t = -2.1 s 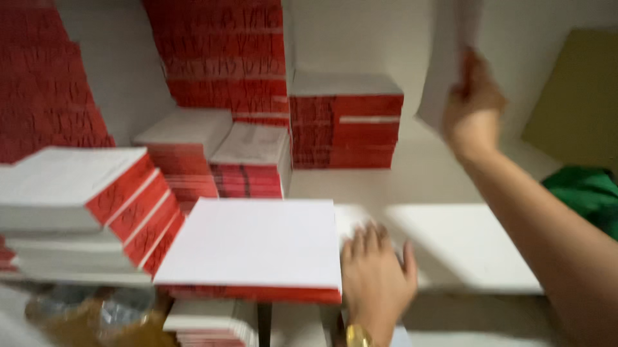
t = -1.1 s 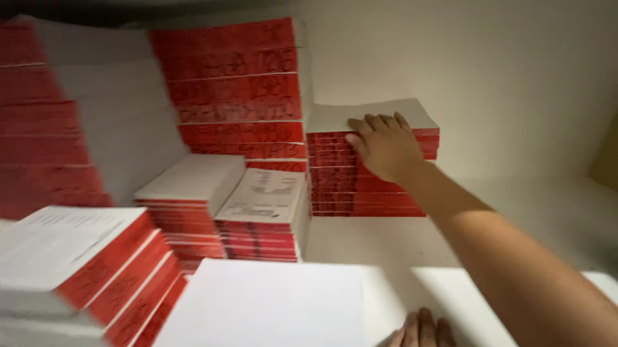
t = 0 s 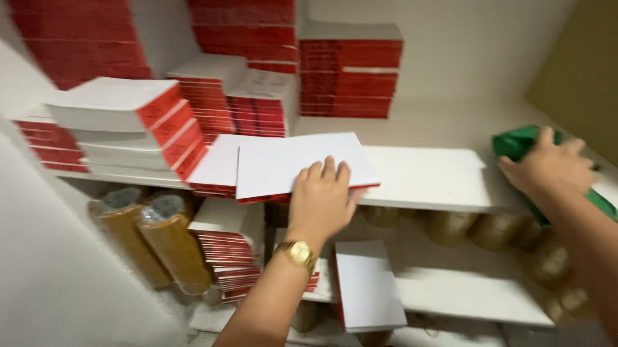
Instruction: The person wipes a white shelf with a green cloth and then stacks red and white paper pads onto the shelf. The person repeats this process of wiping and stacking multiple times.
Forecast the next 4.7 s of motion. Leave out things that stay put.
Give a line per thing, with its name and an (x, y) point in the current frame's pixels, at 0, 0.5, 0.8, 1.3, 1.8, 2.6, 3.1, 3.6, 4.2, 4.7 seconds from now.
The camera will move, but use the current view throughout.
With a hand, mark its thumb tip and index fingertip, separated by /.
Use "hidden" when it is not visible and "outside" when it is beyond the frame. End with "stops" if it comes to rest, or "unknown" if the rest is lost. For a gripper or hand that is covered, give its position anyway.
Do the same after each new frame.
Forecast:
green cloth: (541, 169) (550, 167) (546, 149) (448, 144) (387, 142) (442, 152) (532, 166) (550, 169) (517, 172) (522, 165)
white paper pad with red spine: (304, 166) (408, 172) (409, 173) (421, 175) (426, 172) (415, 173) (414, 174) (388, 176) (383, 175) (377, 163)
left hand: (360, 192)/(343, 166) (473, 189)/(458, 183) (385, 174)/(350, 162) (375, 172)/(367, 152) (365, 173)/(362, 154) (356, 178)/(355, 158) (367, 170)/(373, 153) (438, 218)/(442, 180) (437, 206)/(429, 172) (407, 161)/(406, 161)
right hand: (498, 157)/(547, 140) (504, 158)/(545, 148) (508, 143)/(554, 116) (415, 142)/(423, 124) (354, 150)/(358, 127) (397, 152)/(401, 136) (496, 155)/(506, 142) (518, 156)/(535, 140) (474, 160)/(482, 144) (486, 153)/(500, 142)

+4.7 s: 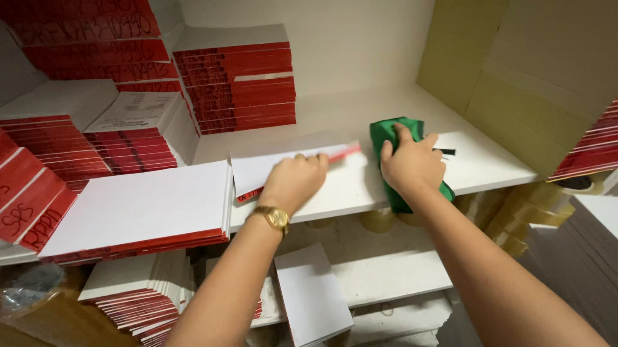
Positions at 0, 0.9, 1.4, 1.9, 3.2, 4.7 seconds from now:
green cloth: (408, 159) (430, 129) (309, 157) (292, 150) (403, 126) (403, 126)
white paper pad with red spine: (293, 171) (314, 172) (340, 169) (339, 168) (319, 120) (229, 32)
left hand: (315, 167)/(314, 167) (274, 155)/(252, 161) (274, 175)/(272, 180) (276, 177)/(275, 181) (280, 183)/(267, 171) (312, 208)/(296, 204)
right hand: (386, 146)/(397, 132) (413, 122)/(439, 101) (292, 150)/(295, 135) (270, 149)/(274, 134) (310, 110)/(320, 113) (242, 89)/(240, 47)

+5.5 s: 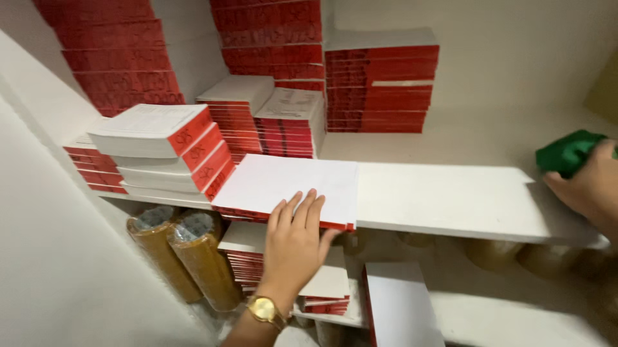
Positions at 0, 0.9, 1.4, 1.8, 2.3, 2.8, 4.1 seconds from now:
green cloth: (575, 159) (575, 146) (527, 171) (419, 165) (470, 167) (537, 177) (586, 202)
white paper pad with red spine: (288, 190) (462, 194) (453, 192) (461, 191) stops
left hand: (338, 228)/(322, 198) (422, 198)/(401, 183) (399, 197)/(382, 178) (400, 202)/(386, 179) (446, 221)/(386, 182) (447, 222)/(388, 183) (480, 233)/(451, 197)
right hand: (551, 171)/(607, 141) (524, 150)/(567, 119) (491, 165)/(499, 137) (382, 169)/(385, 143) (431, 164)/(443, 141) (500, 170)/(517, 142) (539, 188)/(552, 160)

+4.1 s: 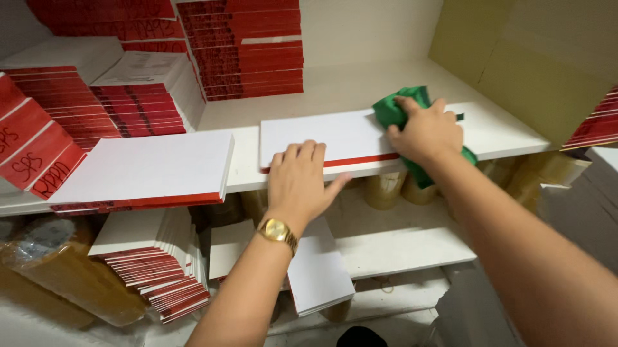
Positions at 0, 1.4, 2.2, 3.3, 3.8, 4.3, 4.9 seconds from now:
green cloth: (417, 130) (424, 131) (382, 114) (410, 114) stops
white paper pad with red spine: (330, 141) (323, 139) (321, 138) (323, 128) outside outside outside
left hand: (348, 175)/(323, 147) (268, 143)/(263, 149) (252, 148)/(262, 154) (252, 118)/(265, 127) (300, 152)/(290, 144) (318, 162)/(296, 147) (317, 161)/(295, 143)
right hand: (391, 127)/(399, 101) (401, 121)/(418, 97) (356, 105)/(366, 82) (303, 142)/(315, 138) outside outside (210, 39)/outside

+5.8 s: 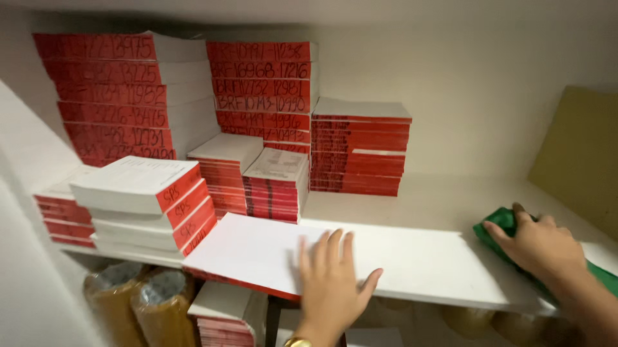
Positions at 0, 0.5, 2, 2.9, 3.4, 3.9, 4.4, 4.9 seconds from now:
green cloth: (531, 249) (542, 256) (528, 238) (426, 235) (496, 235) (394, 243) (521, 248) (510, 263)
white paper pad with red spine: (259, 254) (264, 253) (437, 252) (455, 249) (437, 256) (421, 249) (425, 251) (415, 258)
left hand: (382, 270)/(350, 234) (391, 280)/(386, 280) (420, 284)/(393, 244) (419, 279)/(395, 258) (421, 286)/(390, 232) (388, 268)/(365, 244) (390, 265)/(370, 230) (441, 288)/(395, 240)
right hand: (485, 221)/(513, 209) (478, 235)/(515, 213) (490, 221)/(510, 193) (405, 224)/(406, 205) (477, 218)/(495, 200) (375, 231)/(384, 205) (493, 232)/(510, 215) (480, 245)/(488, 222)

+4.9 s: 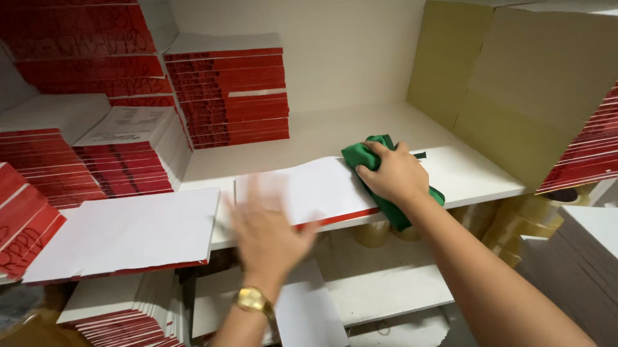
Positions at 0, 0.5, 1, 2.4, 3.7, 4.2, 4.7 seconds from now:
green cloth: (388, 178) (398, 177) (399, 179) (260, 191) (391, 167) (427, 168) (427, 168)
white paper pad with red spine: (307, 195) (304, 198) (275, 190) (309, 183) (315, 185) (310, 182) (303, 177)
left hand: (325, 217)/(273, 182) (328, 224)/(335, 210) (300, 180)/(316, 161) (253, 214)/(238, 203) (261, 214)/(253, 197) (263, 213)/(258, 201) (260, 213)/(252, 204)
right hand: (357, 168)/(365, 145) (369, 165)/(376, 143) (368, 167)/(376, 145) (233, 186)/(238, 162) (374, 154)/(386, 134) (354, 167)/(377, 176) (342, 145)/(362, 144)

